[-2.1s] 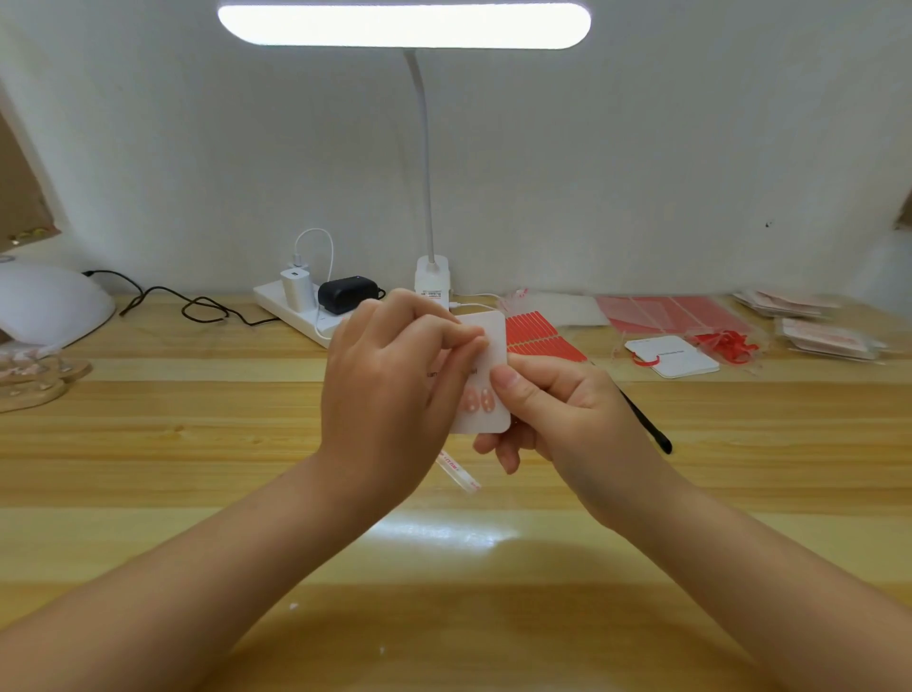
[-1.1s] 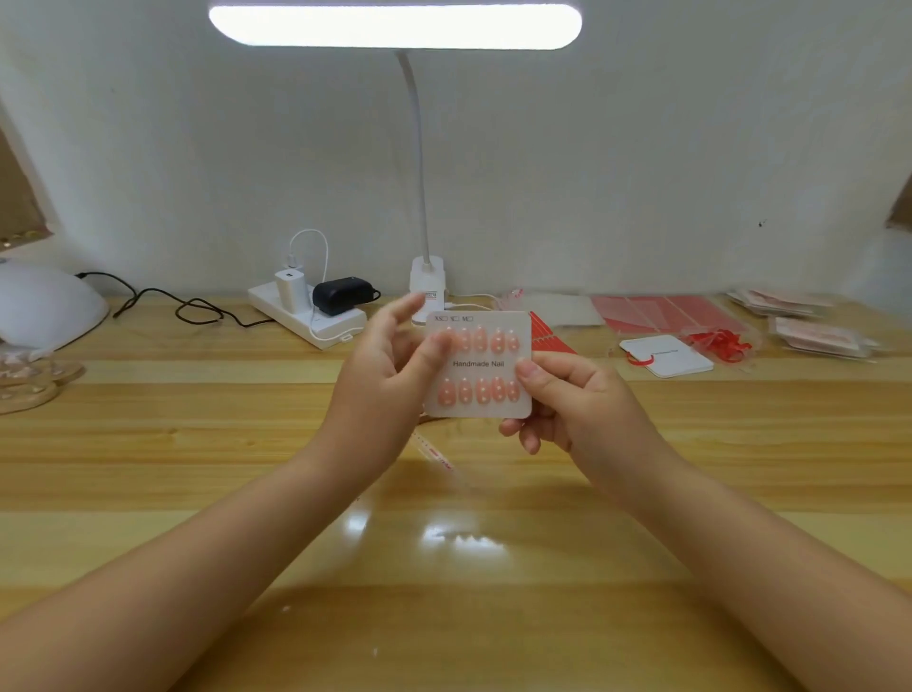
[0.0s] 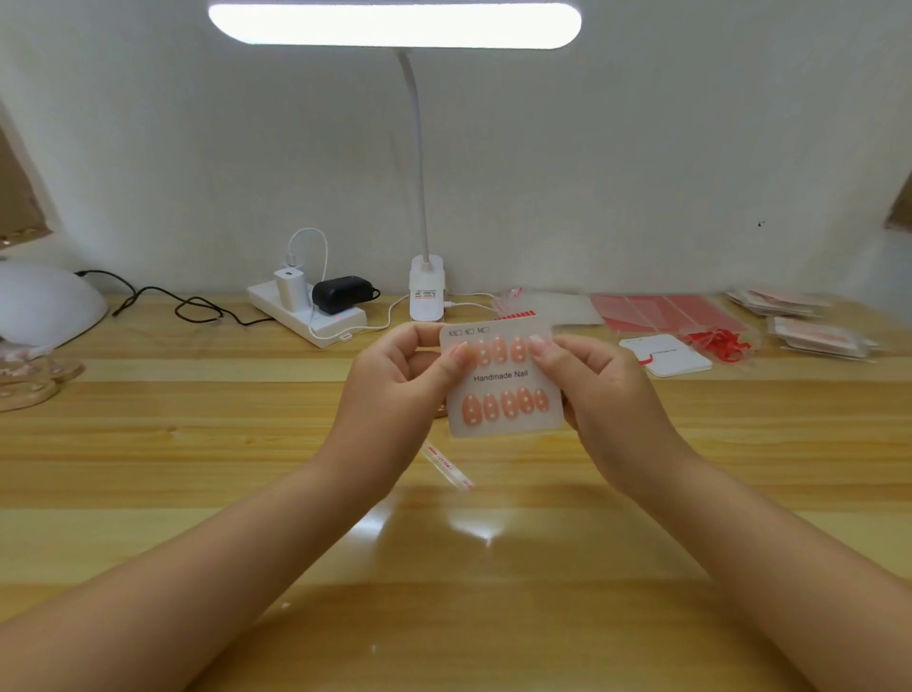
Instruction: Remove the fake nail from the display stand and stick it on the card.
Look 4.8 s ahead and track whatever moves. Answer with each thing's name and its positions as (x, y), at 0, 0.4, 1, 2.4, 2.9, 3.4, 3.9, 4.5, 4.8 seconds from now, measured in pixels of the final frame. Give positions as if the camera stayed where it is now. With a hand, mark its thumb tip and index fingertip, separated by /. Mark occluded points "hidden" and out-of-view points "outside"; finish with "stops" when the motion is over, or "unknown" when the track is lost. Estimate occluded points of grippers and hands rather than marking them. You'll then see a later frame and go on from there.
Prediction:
white card with pink fake nails: (502, 377) (506, 383) (485, 397) (501, 368) (497, 350) (489, 369) (490, 383) (482, 386) (489, 382)
small pink fake nail: hidden hidden hidden (538, 346) (531, 329) (520, 348) (523, 364) stops
left hand: (470, 351)/(474, 343) (478, 357)/(497, 370) (482, 358)/(491, 367) (484, 341)/(504, 372) (466, 366)/(477, 373) (460, 377)/(474, 394) (477, 400)/(495, 403) (484, 402)/(490, 412) (488, 396)/(490, 401)
right hand: (532, 337)/(507, 367) (535, 343)/(517, 378) (507, 362)/(488, 383) (531, 338)/(500, 355) (534, 336)/(498, 366) (511, 389)/(494, 401) (496, 404)/(479, 418) (473, 427)/(469, 426) (495, 405)/(476, 420)

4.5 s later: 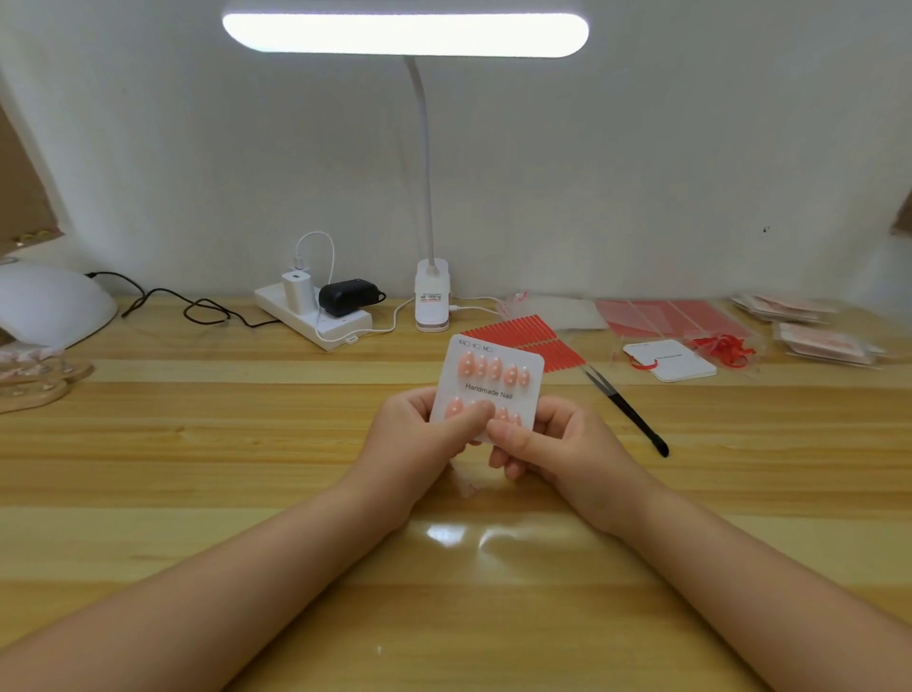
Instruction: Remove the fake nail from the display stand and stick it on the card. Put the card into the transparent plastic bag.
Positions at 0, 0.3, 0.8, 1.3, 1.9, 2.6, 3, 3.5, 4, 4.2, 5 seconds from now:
white card with pink fake nails: (487, 390) (494, 387) (563, 352) (520, 394) (486, 433) stops
nail display stand with metal pegs: hidden hidden (466, 405) (434, 366) (494, 388) (871, 372) outside outside outside outside outside
small pink fake nail: (524, 377) (529, 372) (597, 343) (541, 372) (512, 419) stops
left hand: (490, 406)/(496, 416) (494, 400)/(495, 405) (453, 407)/(422, 354) (402, 372)/(386, 329) (442, 383)/(446, 328) (659, 394)/(650, 354) (780, 416)/(793, 411) (771, 415)/(792, 417) (767, 413)/(790, 416) (768, 412)/(791, 417) (691, 372)/(703, 355)
right hand: (479, 431)/(475, 430) (501, 409)/(482, 424) (573, 361)/(558, 374) (523, 392)/(517, 414) (531, 419)/(538, 385) (858, 387)/(889, 382) outside outside outside outside (733, 310)/(769, 331)

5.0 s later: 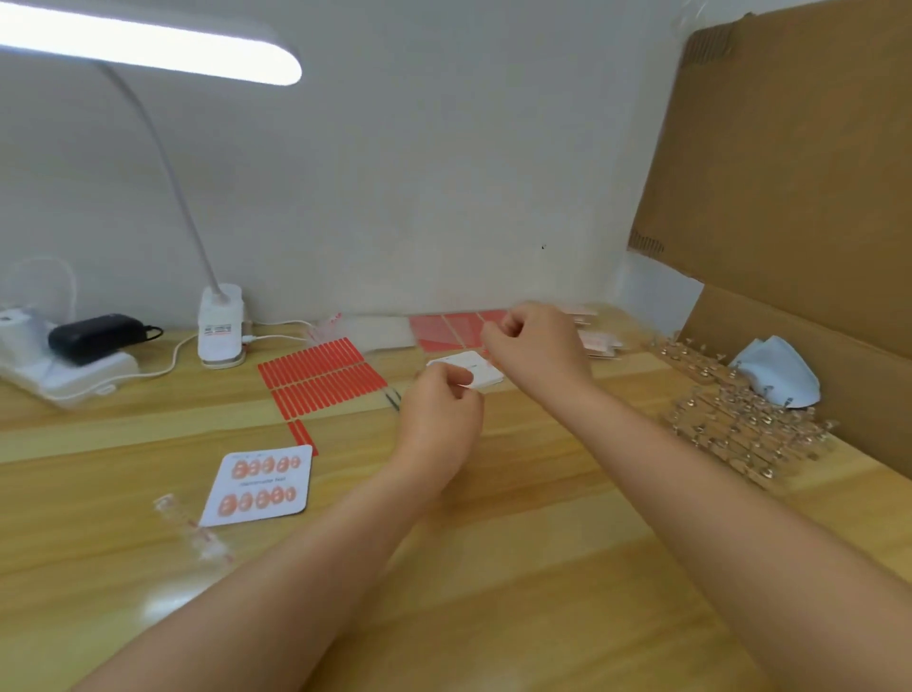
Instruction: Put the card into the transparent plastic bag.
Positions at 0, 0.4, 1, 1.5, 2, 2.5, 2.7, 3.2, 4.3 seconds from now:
white card with pink fake nails: (259, 484) (259, 484) (254, 482) (156, 421) (119, 466) (44, 480) stops
transparent plastic bag: (231, 508) (231, 508) (231, 508) (231, 508) (227, 500) (240, 424) (265, 433) (257, 436) (226, 467)
thin adhesive backing strip: (194, 531) (194, 531) (194, 531) (194, 531) (181, 470) (167, 407) (201, 427) (194, 432) (202, 451)
small pink fake nail: (295, 461) (295, 461) (292, 460) (185, 394) (162, 411) (133, 432) (119, 442) stops
left hand: (465, 388)/(474, 371) (238, 423)/(245, 406) (274, 506)/(244, 409) (183, 426)/(96, 382) (217, 446)/(220, 436) (204, 425)/(213, 420) (231, 441)/(236, 439) (214, 438)/(215, 445) (212, 456)/(272, 461)
right hand: (492, 328)/(513, 347) (339, 385)/(360, 414) (317, 440)/(329, 449) (237, 532)/(253, 454) (247, 505)/(253, 496) (281, 412)/(282, 404) (259, 443)/(258, 441) (241, 468)/(271, 444) (240, 525)/(260, 367)

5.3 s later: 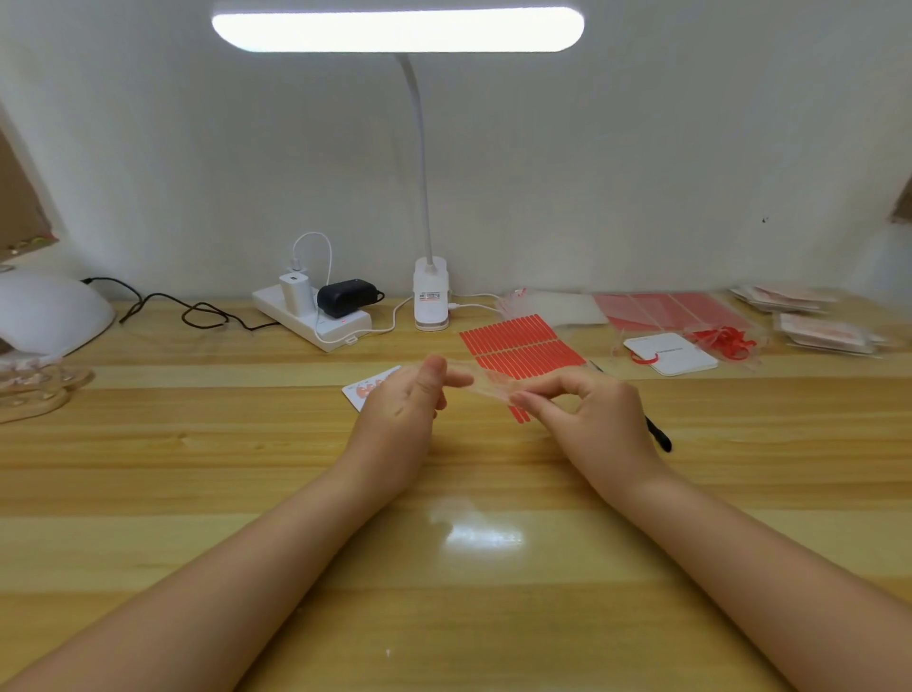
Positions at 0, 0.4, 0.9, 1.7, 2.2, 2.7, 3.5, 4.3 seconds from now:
white card with pink fake nails: (373, 390) (392, 391) (402, 393) (442, 302) (445, 320) (443, 344) (477, 377) (523, 415)
transparent plastic bag: (492, 382) (517, 373) (521, 362) (515, 370) (512, 373) (496, 374) (495, 387) (521, 421)
left hand: (429, 353)/(476, 378) (402, 389)/(375, 352) (409, 404)/(396, 371) (392, 298)/(413, 302) (398, 312)/(421, 315) (402, 320)/(424, 339) (445, 364)/(438, 348) (495, 406)/(484, 384)
right hand: (514, 397)/(517, 402) (515, 395)/(529, 399) (532, 377)/(550, 379) (515, 382)/(528, 376) (514, 383)/(527, 377) (511, 383)/(517, 378) (522, 366)/(513, 365) (519, 369)/(517, 368)

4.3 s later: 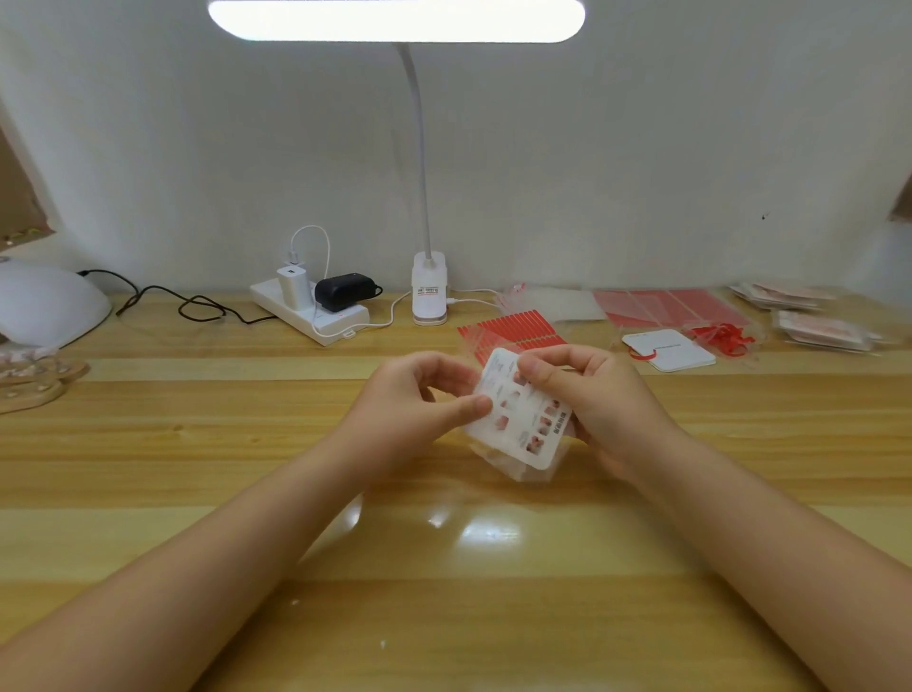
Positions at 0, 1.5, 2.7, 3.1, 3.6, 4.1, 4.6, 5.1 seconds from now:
white card with pink fake nails: (520, 408) (487, 499) (520, 453) (519, 453) (497, 449) (501, 449) (487, 469) (487, 469)
transparent plastic bag: (519, 415) (485, 496) (516, 452) (513, 450) (490, 443) (493, 445) (483, 468) (483, 468)
thin adhesive backing strip: hidden (478, 410) (463, 412) (450, 383) (432, 366) (397, 337) (473, 377) (483, 375)
left hand: (492, 400)/(482, 378) (476, 396)/(479, 401) (451, 411)/(467, 376) (437, 376)/(439, 384) (410, 350)/(419, 355) (363, 335)/(373, 334) (468, 371)/(471, 375) (479, 385)/(485, 367)
right hand: (517, 363)/(514, 362) (476, 416)/(469, 412) (523, 383)/(522, 375) (522, 383)/(523, 377) (515, 387)/(520, 387) (517, 392)/(524, 383) (483, 389)/(488, 351) (490, 381)/(489, 396)

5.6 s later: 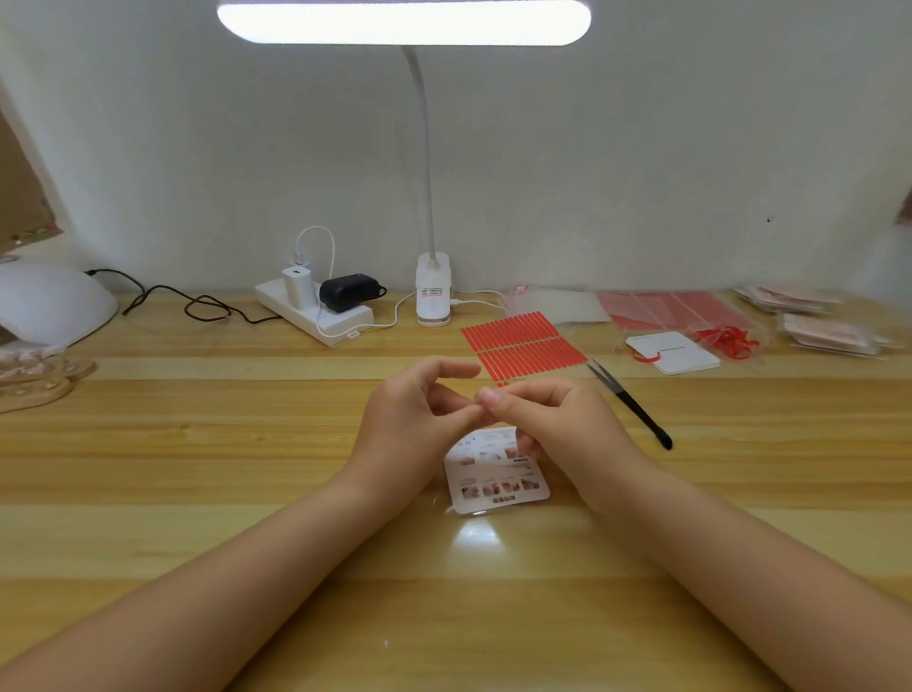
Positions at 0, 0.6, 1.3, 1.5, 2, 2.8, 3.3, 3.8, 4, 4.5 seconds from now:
thin adhesive backing strip: (484, 401) (501, 404) (488, 393) (481, 397) (490, 389) (495, 367) (733, 319) (734, 337) hidden hidden
left hand: (498, 407)/(486, 366) (504, 396)/(510, 380) (487, 385)/(478, 387) (482, 378)/(466, 406) (492, 384)/(503, 371) (463, 360)/(471, 382) (451, 380)/(452, 365) (450, 380)/(450, 365) (444, 379)/(448, 372) (425, 383)/(426, 392)
right hand: (476, 391)/(473, 406) (488, 397)/(485, 420) (485, 407)/(481, 401) (480, 408)/(479, 405) (485, 404)/(478, 404) (501, 373)/(503, 395) (735, 310)/(737, 332) (737, 326)/(744, 318) (695, 311)/(694, 312) (489, 423)/(509, 422)

